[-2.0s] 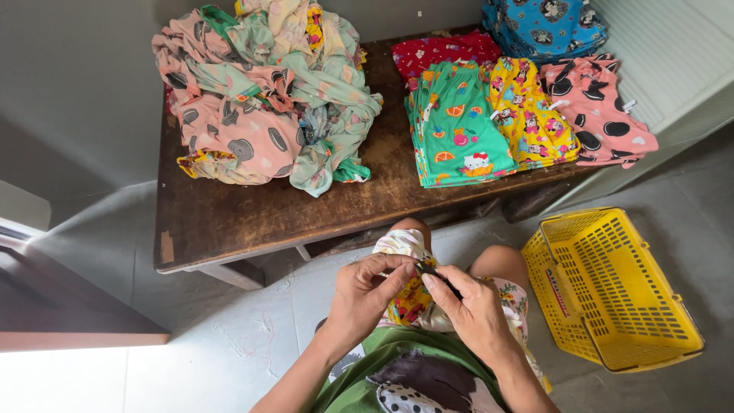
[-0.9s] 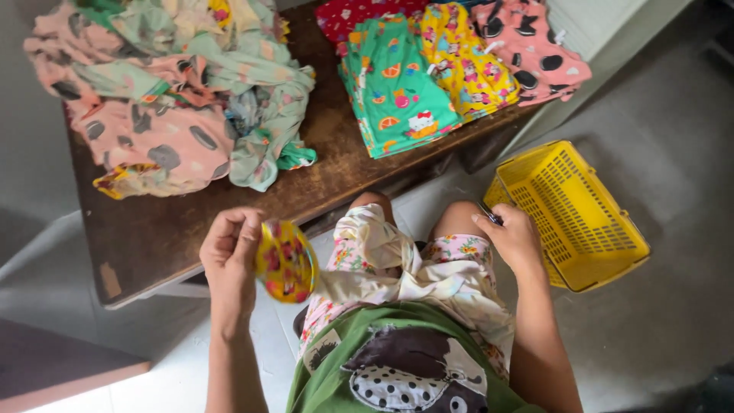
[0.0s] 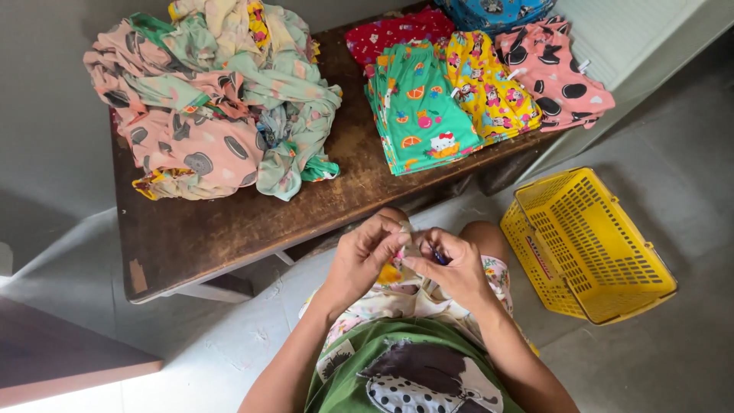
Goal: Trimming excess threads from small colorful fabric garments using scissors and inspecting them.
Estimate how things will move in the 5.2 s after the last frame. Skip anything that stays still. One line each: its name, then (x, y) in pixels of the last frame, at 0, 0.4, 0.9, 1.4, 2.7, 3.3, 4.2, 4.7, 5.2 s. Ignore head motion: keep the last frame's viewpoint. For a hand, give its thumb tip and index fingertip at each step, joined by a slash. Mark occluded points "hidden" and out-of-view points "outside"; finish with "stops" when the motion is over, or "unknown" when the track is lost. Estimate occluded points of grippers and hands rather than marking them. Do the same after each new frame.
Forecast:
yellow Minnie Mouse pants: (404, 287) (426, 279) (423, 297) (436, 281) (403, 298) (385, 299) (388, 294) (386, 300) (385, 299)
dark blue thread snips: (438, 255) (473, 233) (444, 269) (487, 240) (445, 258) (415, 277) (444, 266) (414, 266) (414, 266)
left hand: (412, 237)/(409, 236) (426, 291)/(428, 262) (409, 270)/(412, 263) (421, 280)/(414, 254) (398, 263)/(402, 260) (390, 255)/(388, 255) (385, 254)/(395, 260) stops
right hand: (403, 262)/(419, 257) (447, 238)/(448, 239) (417, 285)/(425, 272) (456, 236)/(468, 246) (424, 271)/(432, 275) (396, 274)/(403, 258) (436, 268)/(428, 273) (404, 276)/(416, 286) (406, 273)/(412, 282)

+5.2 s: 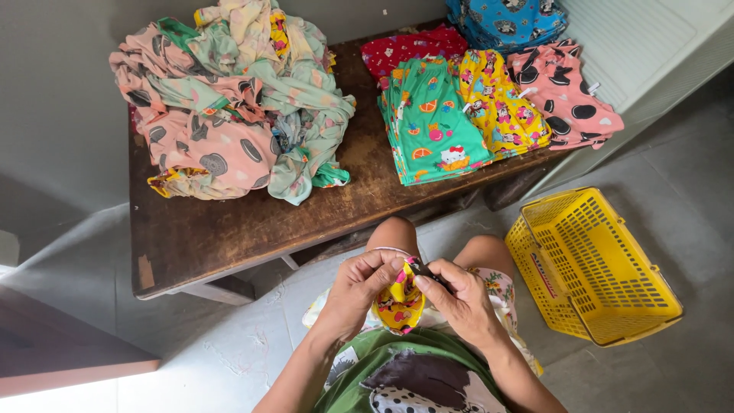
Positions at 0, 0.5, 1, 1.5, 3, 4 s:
yellow Minnie Mouse pants: (399, 305) (401, 303) (400, 305) (397, 306) (429, 300) (421, 301)
dark blue thread snips: (428, 274) (431, 270) (433, 282) (429, 280) (553, 241) (553, 281)
left hand: (401, 263)/(412, 266) (400, 262)/(412, 264) (403, 261)/(408, 271) (400, 265)/(403, 256) (347, 260)/(356, 252) (538, 352)/(540, 332)
right hand: (420, 280)/(424, 290) (430, 278)/(431, 298) (415, 290)/(426, 293) (414, 289)/(429, 298) (534, 241)/(549, 253) (534, 281)/(539, 292)

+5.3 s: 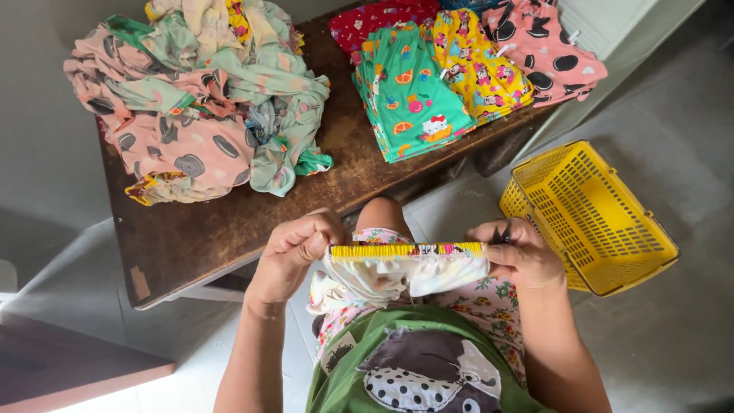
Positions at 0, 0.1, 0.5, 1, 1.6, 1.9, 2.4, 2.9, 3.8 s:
yellow Minnie Mouse pants: (396, 271) (396, 270) (387, 270) (387, 259) (400, 288) (401, 289) (407, 296) (402, 267) (357, 270)
dark blue thread snips: (500, 236) (501, 235) (486, 271) (469, 261) (454, 251) (462, 254) (460, 265) (458, 277) (431, 227)
left hand: (328, 233)/(341, 251) (331, 233)/(344, 250) (371, 231)/(361, 245) (382, 234)/(380, 202) (393, 284)/(414, 249) (395, 275)/(409, 255) (418, 289)/(429, 279) (382, 260)/(388, 257) (334, 224)/(337, 234)
right hand: (487, 254)/(483, 262) (490, 254)/(485, 259) (442, 279)/(442, 285) (383, 325)/(376, 323) (421, 263)/(424, 266) (429, 256)/(426, 261) (440, 253)/(412, 251) (439, 253)/(438, 253) (420, 219)/(428, 221)

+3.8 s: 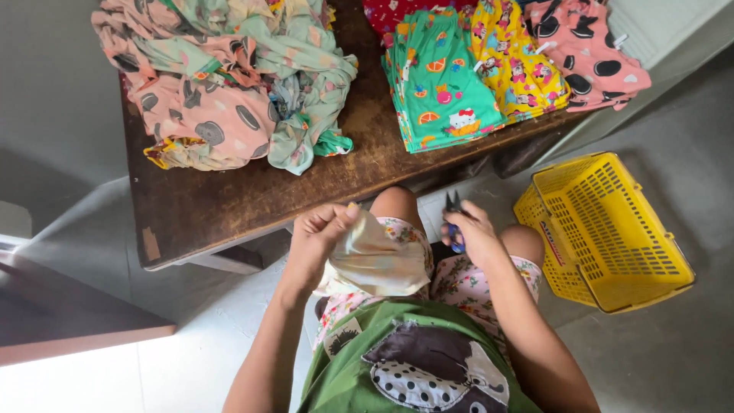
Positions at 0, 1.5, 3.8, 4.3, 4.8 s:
yellow Minnie Mouse pants: (376, 259) (409, 187) (466, 248) (323, 275) (179, 276)
dark blue thread snips: (454, 224) (346, 156) stops
left hand: (357, 210)/(359, 221) (477, 270)/(454, 245) (482, 392)/(476, 386) outside/(29, 137) (300, 332)/(310, 329)
right hand: (441, 214)/(449, 217) (399, 220)/(413, 214) unknown

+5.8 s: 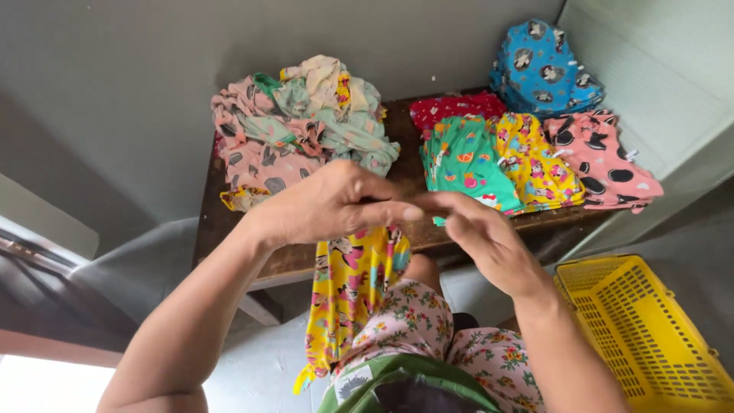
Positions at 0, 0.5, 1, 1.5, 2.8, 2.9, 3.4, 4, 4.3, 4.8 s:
yellow Minnie Mouse pants: (350, 281) (385, 251) (502, 176) (540, 187) (512, 238) (512, 242) (514, 273) (487, 190) (496, 173) (520, 166)
left hand: (414, 215)/(400, 232) (484, 166)/(504, 113) outside outside/(434, 26) (546, 174)/(542, 155) (543, 185)/(534, 176) (609, 212)/(609, 206) (587, 79)/(605, 43) (617, 57)/(639, 1) (509, 23)/outside
right hand: (439, 210)/(410, 196) (431, 204)/(431, 226) outside outside (695, 133)/(712, 109) (691, 138)/(700, 119) (547, 117)/(582, 76) (481, 271)/(463, 259) (531, 245)/(512, 202) (616, 233)/(599, 219)

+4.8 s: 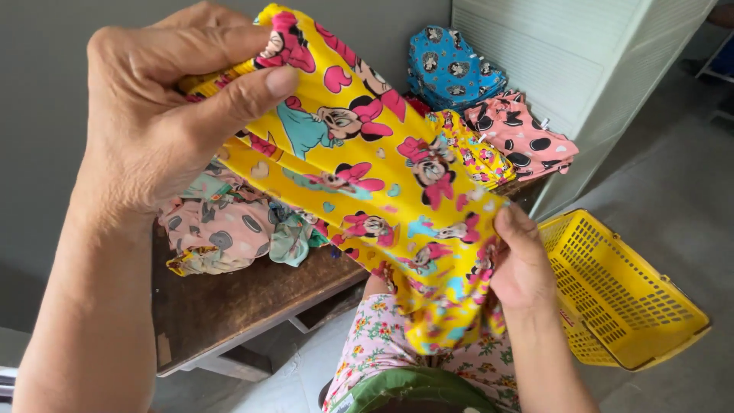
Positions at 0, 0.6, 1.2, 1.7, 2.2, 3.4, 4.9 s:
yellow Minnie Mouse pants: (384, 184) (407, 187) (433, 286) (410, 293) (394, 283) (448, 291) (440, 293)
left hand: (294, 80)/(284, 41) (342, 122)/(339, 88) (351, 244)/(340, 241) (348, 264)/(349, 273) (312, 266)/(307, 279) (413, 251)/(414, 248) (425, 256)/(424, 252)
right hand: (500, 214)/(487, 204) (543, 206)/(538, 208) (521, 236)/(527, 235) (442, 249)/(441, 245) (422, 240)/(417, 235) (530, 253)/(531, 256) (508, 267)/(512, 283)

